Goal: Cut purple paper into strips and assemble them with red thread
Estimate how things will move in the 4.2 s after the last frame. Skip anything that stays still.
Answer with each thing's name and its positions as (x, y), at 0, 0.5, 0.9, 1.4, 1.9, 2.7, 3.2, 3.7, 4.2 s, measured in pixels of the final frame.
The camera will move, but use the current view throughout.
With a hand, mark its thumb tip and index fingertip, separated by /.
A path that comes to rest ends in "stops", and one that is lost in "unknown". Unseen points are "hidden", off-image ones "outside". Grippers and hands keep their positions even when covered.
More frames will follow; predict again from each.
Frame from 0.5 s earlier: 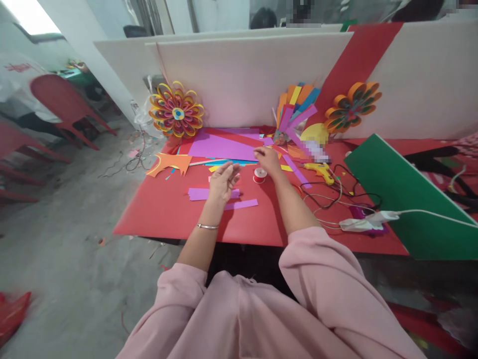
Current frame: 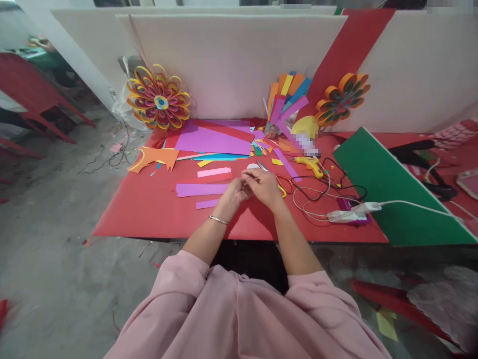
long purple paper strip: (286, 163) (286, 163) (286, 163) (286, 163) (286, 163) (280, 159) (265, 163) stops
left hand: (254, 177)/(254, 173) (255, 160)/(253, 159) (260, 165)/(257, 166) (263, 168)/(260, 169) (245, 175)/(247, 175) (250, 174)/(247, 177) (249, 174)/(247, 177) (249, 172)/(245, 175) (247, 172)/(242, 175)
right hand: (244, 176)/(239, 175) (254, 178)/(248, 177) (257, 182)/(251, 179) (254, 194)/(251, 194) (244, 201)/(240, 202) (280, 169)/(281, 168) (273, 163)/(271, 163) (268, 157)/(270, 159) (263, 157)/(260, 157)

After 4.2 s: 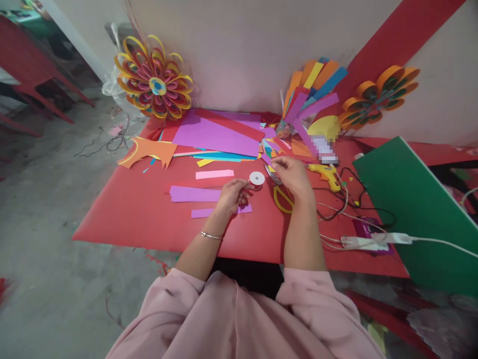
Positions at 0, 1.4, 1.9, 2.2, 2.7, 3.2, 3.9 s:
red tassel: hidden hidden hidden (260, 136) (258, 105) (248, 181) (237, 239)
left hand: (252, 180)/(247, 183) (251, 165)/(254, 167) (254, 135)/(255, 137) (253, 128)/(256, 131) (247, 93)/(259, 110) (261, 153)/(258, 155) (257, 223)/(255, 219)
right hand: (274, 164)/(269, 163) (259, 165)/(254, 156) (271, 135)/(266, 134) (261, 126)/(258, 125) (274, 105)/(265, 91) (267, 186)/(254, 176) (259, 201)/(257, 200)

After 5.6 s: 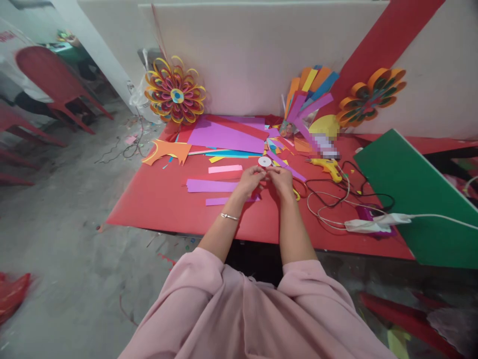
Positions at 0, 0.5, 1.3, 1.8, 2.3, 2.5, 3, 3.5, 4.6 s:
red tassel: (254, 190) (254, 190) (247, 206) (245, 211) (242, 219) (245, 221) (242, 214) (245, 218) (244, 221)
left hand: (264, 173)/(263, 173) (270, 174)/(263, 176) (262, 186)/(251, 185) (260, 193)/(251, 193) (262, 197)/(253, 196) (264, 199)/(255, 198) (256, 187)/(249, 190) (261, 190)/(254, 189) (258, 195)/(257, 194)

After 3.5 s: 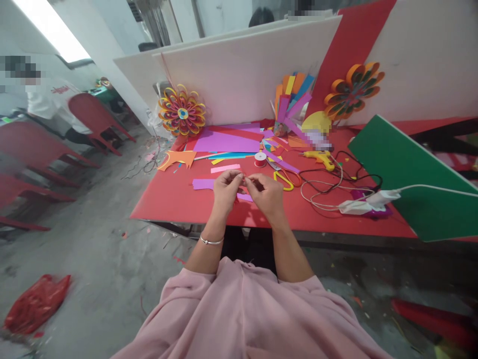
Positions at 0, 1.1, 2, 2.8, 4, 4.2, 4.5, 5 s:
red tassel: (235, 198) (237, 203) (236, 201) hidden (248, 189) (244, 191) hidden hidden
left hand: (246, 174)/(242, 175) (246, 180)/(247, 181) (246, 173)/(245, 176) (251, 172)/(248, 176) (254, 162)/(248, 168) (248, 164)/(245, 171) (228, 156)/(226, 163) (211, 159)/(212, 167)
right hand: (247, 179)/(246, 182) (247, 180)/(246, 179) (256, 179)/(252, 178) (264, 140)/(260, 140) (258, 157)/(257, 148) (261, 152)/(261, 152) (261, 148)/(262, 153) (257, 164)/(256, 153)

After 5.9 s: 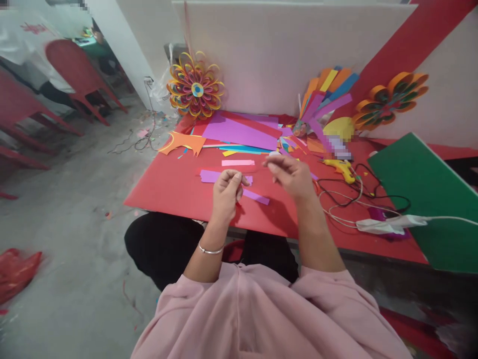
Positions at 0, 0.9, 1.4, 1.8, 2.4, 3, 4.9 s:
red tassel: hidden hidden (250, 224) (238, 220) (236, 215) (236, 217) hidden
left hand: (241, 171)/(238, 179) (271, 194)/(265, 195) (270, 198)/(263, 203) (257, 194)/(251, 196) (252, 200)/(247, 203) (253, 204)/(247, 206) (284, 171)/(282, 175)
right hand: (270, 164)/(266, 160) (274, 182)/(270, 179) (290, 171)/(285, 172) (293, 159)/(290, 163) (288, 160)/(287, 163) (293, 160)/(291, 162) (269, 191)/(267, 196)

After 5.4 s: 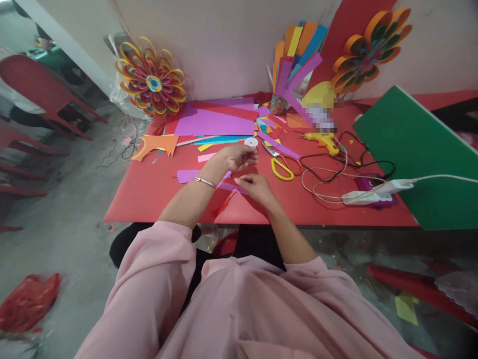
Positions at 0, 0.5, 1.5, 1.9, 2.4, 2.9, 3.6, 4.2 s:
red tassel: (226, 203) (225, 203) (297, 204) (278, 205) (268, 197) (268, 197) (268, 197) (272, 209)
left hand: (258, 149)/(256, 150) (252, 148)/(253, 150) (243, 154)/(242, 157) (242, 154)/(242, 157) (245, 154)/(244, 157) (243, 156)/(245, 158) (242, 160)/(240, 166) (232, 154)/(230, 152)
right hand: (235, 179)/(237, 186) (233, 181)/(230, 185) (291, 185)/(289, 185) (271, 194)/(268, 194) (250, 161)/(241, 144) (252, 160)/(237, 152) (248, 173)/(234, 152) (257, 199)/(255, 200)

